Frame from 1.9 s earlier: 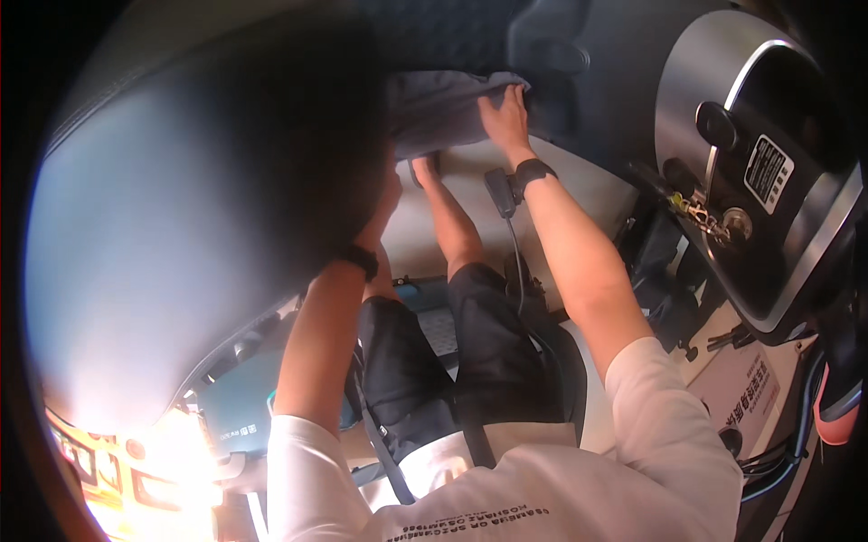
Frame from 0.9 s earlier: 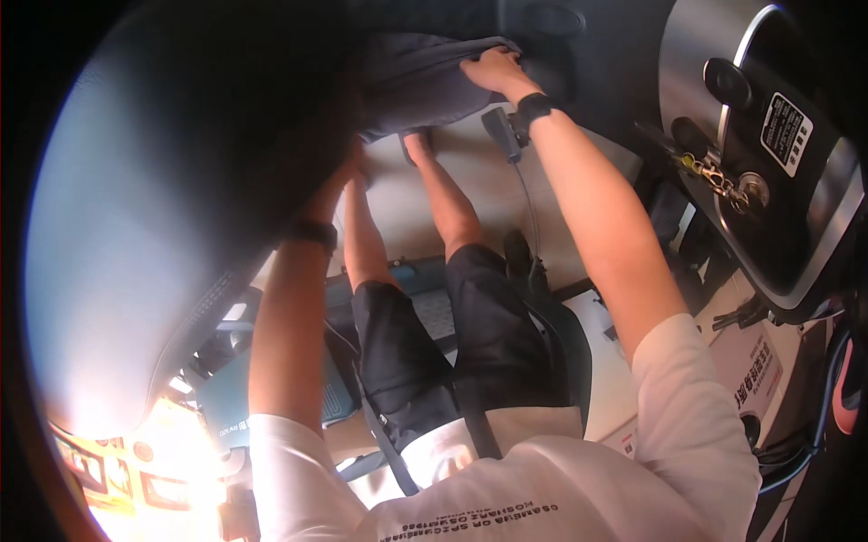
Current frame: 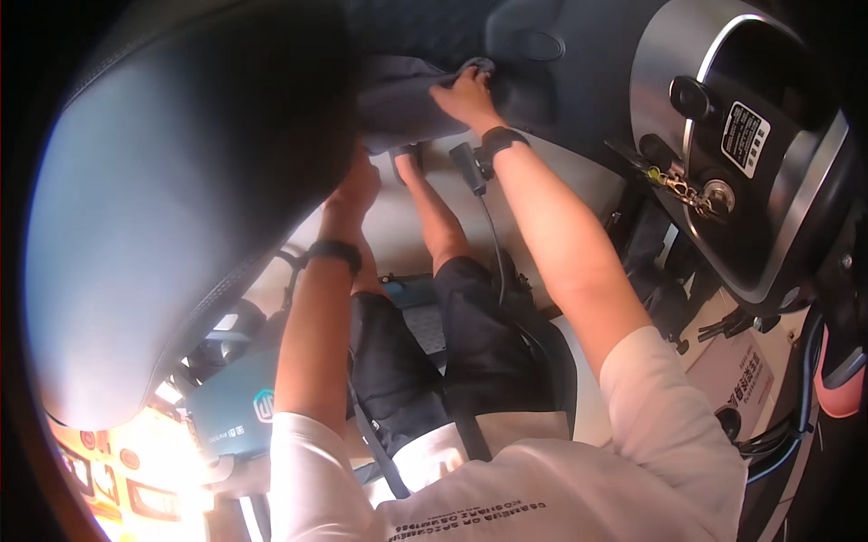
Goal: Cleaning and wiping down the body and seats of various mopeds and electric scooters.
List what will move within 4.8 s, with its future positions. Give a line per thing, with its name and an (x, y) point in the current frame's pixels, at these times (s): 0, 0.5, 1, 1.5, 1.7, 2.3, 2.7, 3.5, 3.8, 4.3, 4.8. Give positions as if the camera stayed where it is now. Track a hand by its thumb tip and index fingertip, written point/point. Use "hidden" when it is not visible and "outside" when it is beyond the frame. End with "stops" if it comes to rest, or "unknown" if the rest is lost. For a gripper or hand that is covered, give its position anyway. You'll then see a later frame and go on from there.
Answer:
gray and pink cleaning cloth: (407, 99) (407, 97) (430, 94) (428, 99) (413, 100) (425, 94) (389, 96) (427, 91) (429, 91) (418, 102) (400, 94)
left hand: (366, 165)/(349, 126) (356, 176)/(351, 136) (354, 172)/(350, 138) (332, 168)/(346, 127) (341, 165)/(341, 133) (345, 170)/(348, 131) (332, 161)/(331, 130) (364, 154)/(365, 122) (389, 150)/(387, 122) (363, 150)/(360, 122) (364, 174)/(356, 147)
right hand: (434, 88)/(478, 66) (442, 77)/(484, 66) (449, 60)/(465, 63) (462, 86)/(489, 86) (448, 123)/(487, 97) (469, 130)/(497, 103) (421, 121)/(445, 84) (485, 123)/(500, 95) (481, 110)/(486, 108) (470, 94)/(497, 84) (415, 109)/(443, 72)

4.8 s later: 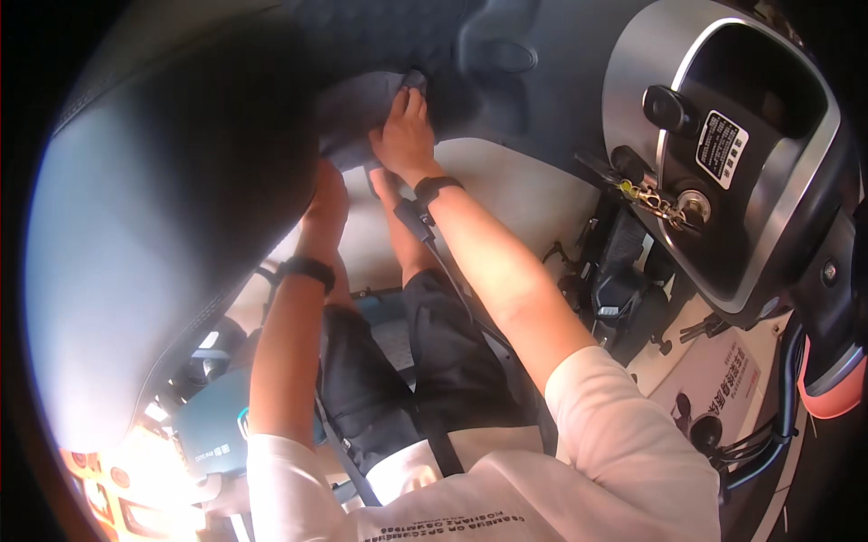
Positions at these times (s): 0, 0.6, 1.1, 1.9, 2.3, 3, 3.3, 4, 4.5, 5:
gray and pink cleaning cloth: (362, 112) (394, 124) (347, 122) (397, 122) (393, 123) (389, 113) (386, 118) (366, 121) (392, 115) (374, 113)
left hand: (329, 196)/(320, 168) (347, 184)/(354, 143) (317, 179)/(300, 139) (357, 177)/(348, 131) (344, 175)/(344, 129) (339, 147)/(337, 100) (337, 155)/(341, 111) (317, 171)/(312, 127) (353, 174)/(368, 133) (323, 176)/(318, 134)
right hand: (377, 127)/(405, 88) (434, 119)/(469, 102) (376, 123)/(416, 90) (445, 119)/(476, 105) (449, 111)/(472, 110) (432, 114)/(473, 108) (416, 120)/(457, 111) (386, 148)/(418, 116) (423, 93)/(462, 93) (364, 140)/(370, 105)

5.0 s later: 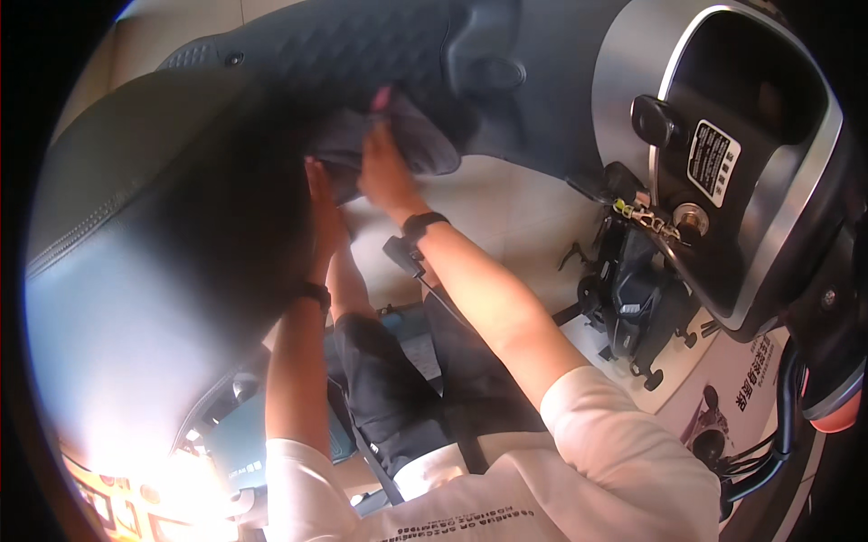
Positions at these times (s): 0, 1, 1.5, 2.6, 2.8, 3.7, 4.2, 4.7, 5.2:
gray and pink cleaning cloth: (374, 138) (360, 135) (397, 126) (466, 87) (463, 77) (326, 169) (427, 141) (398, 137) (365, 133)
left hand: (331, 204)/(322, 164) (343, 189)/(324, 152) (366, 178)/(376, 139) (405, 131)/(405, 120) (435, 118)/(428, 108) (302, 202)/(309, 163) (401, 192)/(424, 154) (304, 248)/(292, 220) (353, 188)/(345, 152)
right hand: (368, 165)/(370, 130) (388, 125)/(390, 110) (460, 102)/(452, 108) (519, 95)/(513, 89) (504, 91)/(501, 81) (335, 163)/(336, 146) (465, 140)/(467, 130) (295, 210)/(286, 180) (366, 115)/(359, 100)

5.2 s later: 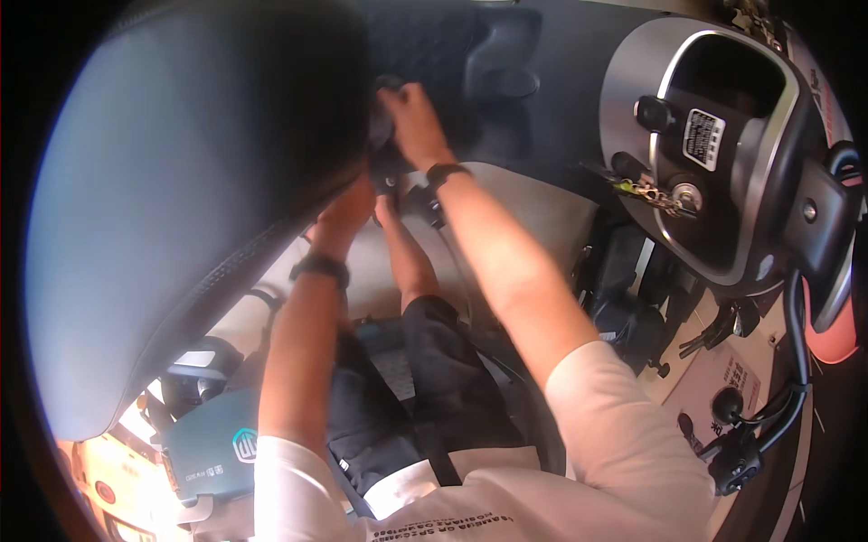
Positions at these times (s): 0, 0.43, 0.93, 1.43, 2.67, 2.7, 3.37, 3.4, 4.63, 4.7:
gray and pink cleaning cloth: (384, 125) (369, 148) (397, 131) (330, 196) (383, 166) (391, 163) (397, 160) (383, 164) (392, 132) (393, 135)
left hand: (362, 178)/(361, 141) (356, 185)/(340, 169) (351, 156)/(354, 131) (336, 189)/(336, 172) (350, 200)/(334, 195) (370, 190)/(351, 185) (368, 184)/(349, 186) (357, 187)/(342, 189) (351, 182)/(358, 141) (344, 186)/(353, 144)
right hand: (389, 107)/(384, 94) (371, 179)/(365, 155) (409, 135)/(408, 127) (346, 206)/(345, 187) (404, 152)/(400, 146) (421, 149)/(418, 143) (411, 177)/(418, 148) (401, 180)/(406, 148) (417, 128)/(450, 99) (418, 132)/(455, 108)

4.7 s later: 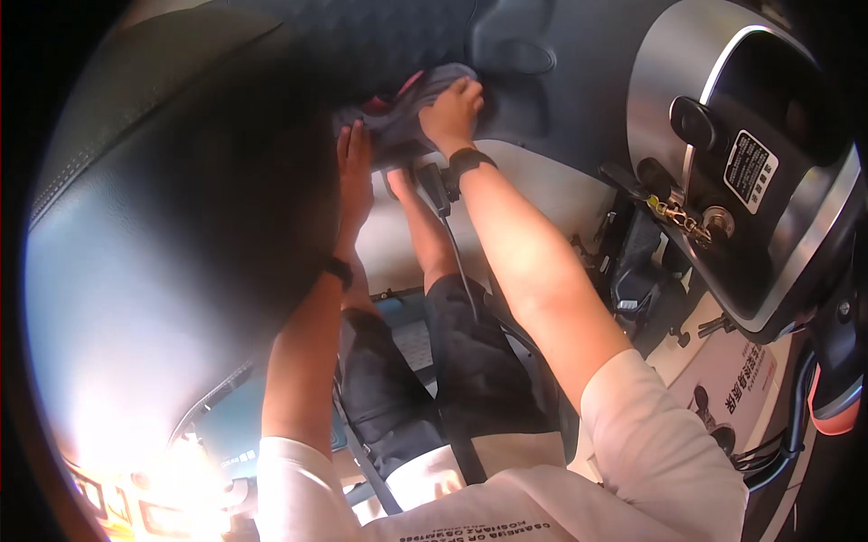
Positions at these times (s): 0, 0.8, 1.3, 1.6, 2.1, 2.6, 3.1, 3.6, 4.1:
gray and pink cleaning cloth: (404, 114) (411, 120) (421, 126) (425, 131) (416, 120) (438, 128) (428, 115) (399, 105) (419, 109)
left hand: (356, 171)/(362, 129) (377, 180)/(383, 140) (372, 179)/(377, 138) (378, 186)/(385, 145) (366, 156)/(350, 116) (403, 197)/(406, 161) (398, 157)/(387, 121) (346, 170)/(340, 130) (388, 157)/(381, 118)
right hand: (432, 107)/(470, 80) (454, 110)/(469, 103) (469, 123)/(484, 112) (469, 114)/(480, 109) (457, 104)/(474, 100) (462, 117)/(480, 116) (459, 107)/(479, 109) (422, 104)/(472, 86) (439, 87)/(477, 80)

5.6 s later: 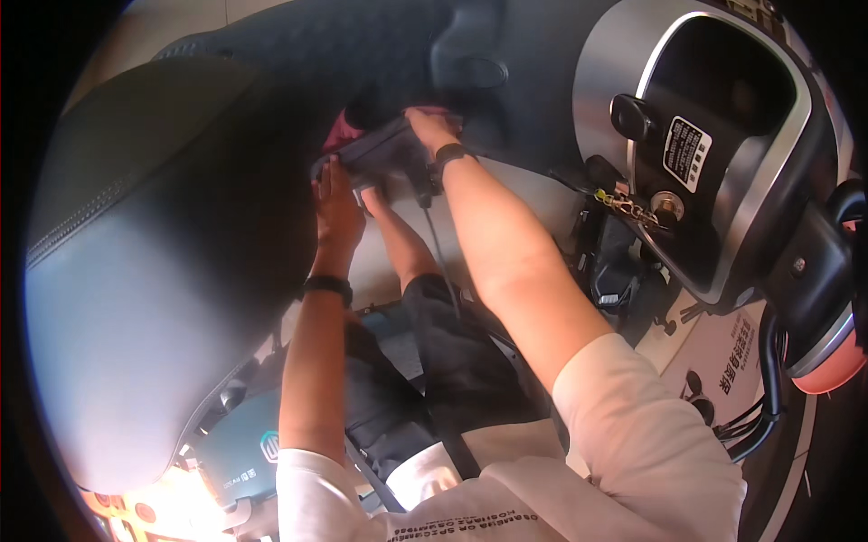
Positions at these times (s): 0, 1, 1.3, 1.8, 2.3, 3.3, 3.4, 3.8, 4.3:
gray and pink cleaning cloth: (380, 149) (346, 119) (333, 141) (370, 142) (451, 102) (348, 143) (355, 186) (346, 309) (235, 319)
left hand: (348, 203)/(339, 163) (320, 155)/(315, 123) (326, 174)/(331, 145) (324, 186)/(327, 160) (434, 142)/(422, 126) (314, 183)/(308, 166) (317, 199)/(314, 180) (362, 382)/(309, 338) (214, 342)/(194, 316)
right hand: (405, 112)/(439, 119) (372, 122)/(382, 80) (352, 183)/(352, 148) (368, 156)/(350, 137) (492, 81)/(484, 65) (317, 182)/(323, 151) (305, 200)/(307, 169) (364, 284)/(357, 250) (268, 332)/(265, 257)

